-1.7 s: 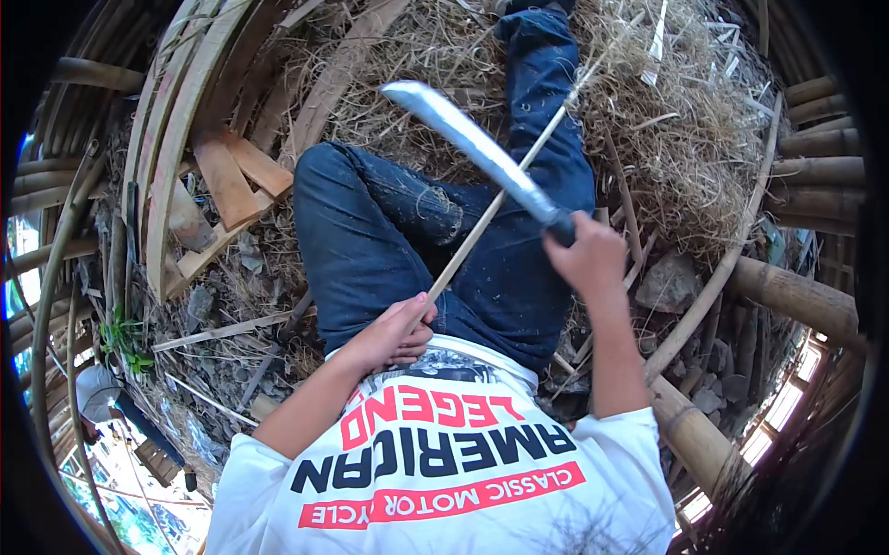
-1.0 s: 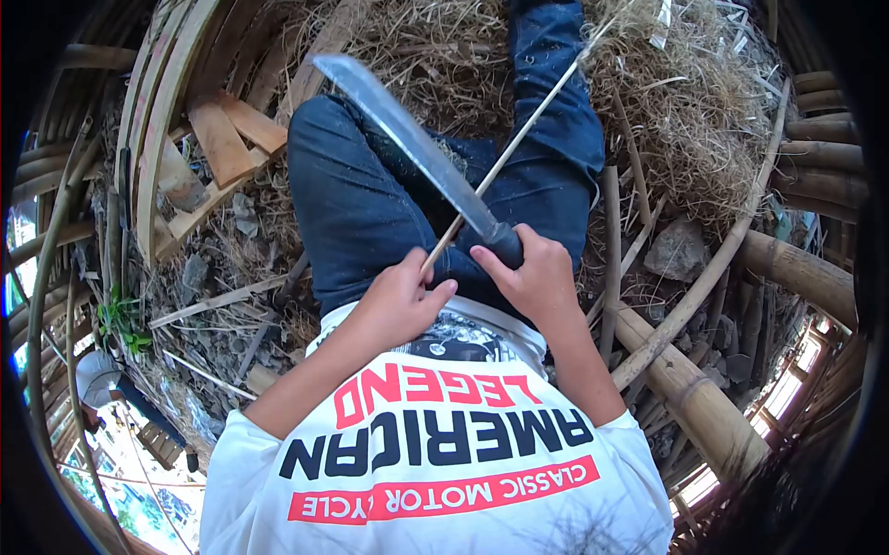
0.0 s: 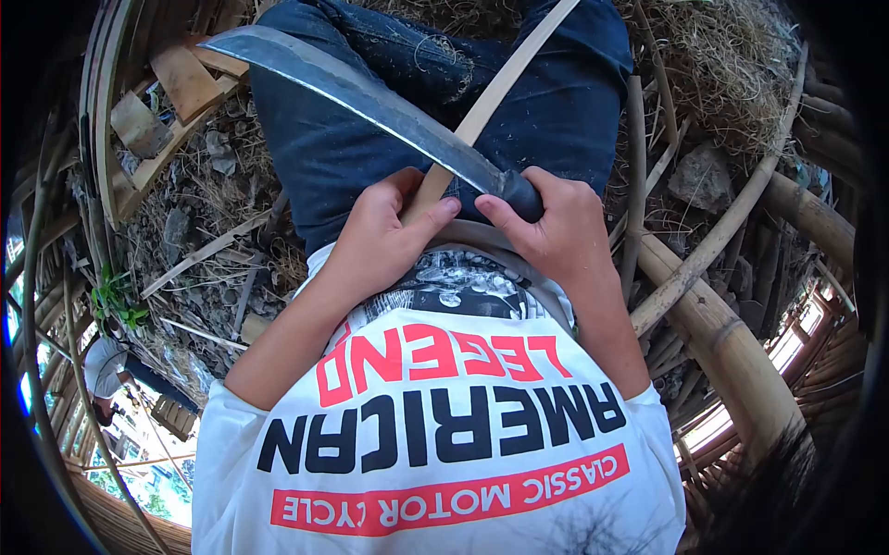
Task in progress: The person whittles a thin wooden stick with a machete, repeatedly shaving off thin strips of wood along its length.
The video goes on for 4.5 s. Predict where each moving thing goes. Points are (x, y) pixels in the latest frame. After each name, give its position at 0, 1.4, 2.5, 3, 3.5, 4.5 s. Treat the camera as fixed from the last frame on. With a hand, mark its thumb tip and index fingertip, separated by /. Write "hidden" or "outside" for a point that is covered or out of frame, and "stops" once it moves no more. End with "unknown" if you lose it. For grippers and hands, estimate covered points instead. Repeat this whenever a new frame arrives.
machete with black handle: (389, 114) (435, 53) (433, 31) outside outside outside
long thin wooden stick: (511, 72) (526, 35) (530, 18) (542, 7) (529, 3) outside
left hand: (456, 200)/(442, 194) (440, 181)/(421, 186) (430, 166)/(411, 179) (405, 185)/(387, 202) (385, 189)/(375, 203) (369, 260)/(342, 235)
right hand: (475, 201)/(528, 204) (523, 133)/(568, 149) (516, 111)/(560, 138) (548, 56)/(578, 96) (567, 24)/(593, 69) (570, 18)/(600, 56)

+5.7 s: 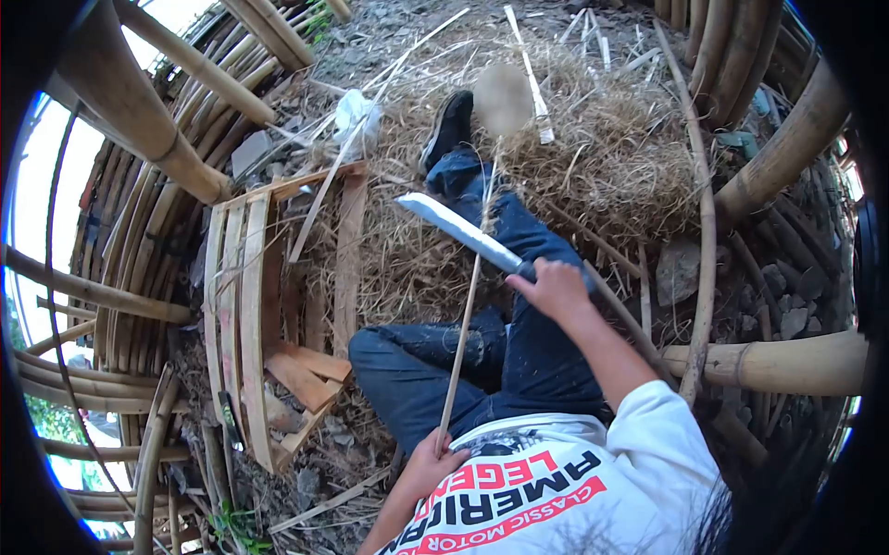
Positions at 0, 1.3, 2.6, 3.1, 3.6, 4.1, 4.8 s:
machete with black handle: (479, 241) (422, 369) (440, 316) (437, 354) (433, 355) (473, 292) (439, 327)
long thin wooden stick: (476, 271) (471, 296) (471, 291) (477, 282) (478, 276) (480, 271) (479, 268)
left hand: (468, 449)/(450, 446) (476, 443)/(457, 438) (471, 447)/(452, 437) (470, 448)/(453, 439) (475, 445)/(453, 436) (478, 444)/(459, 435) (477, 440)/(465, 427)
right hand: (510, 280)/(543, 274) (503, 382)/(512, 377) (509, 354)/(517, 348) (527, 366)/(531, 358) (511, 380)/(517, 372) (541, 333)/(545, 326) (520, 345)/(524, 337)

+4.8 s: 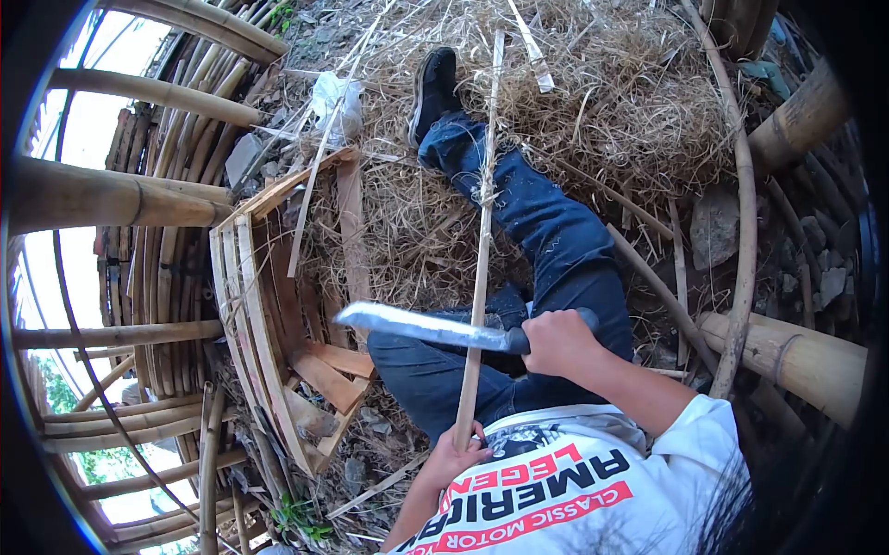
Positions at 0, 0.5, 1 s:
machete with black handle: (444, 332) (477, 242) (413, 414)
long thin wooden stick: (483, 257) (480, 257) (473, 282)
right hand: (535, 343)/(540, 333) (542, 292)/(555, 282) (463, 423)/(489, 396)

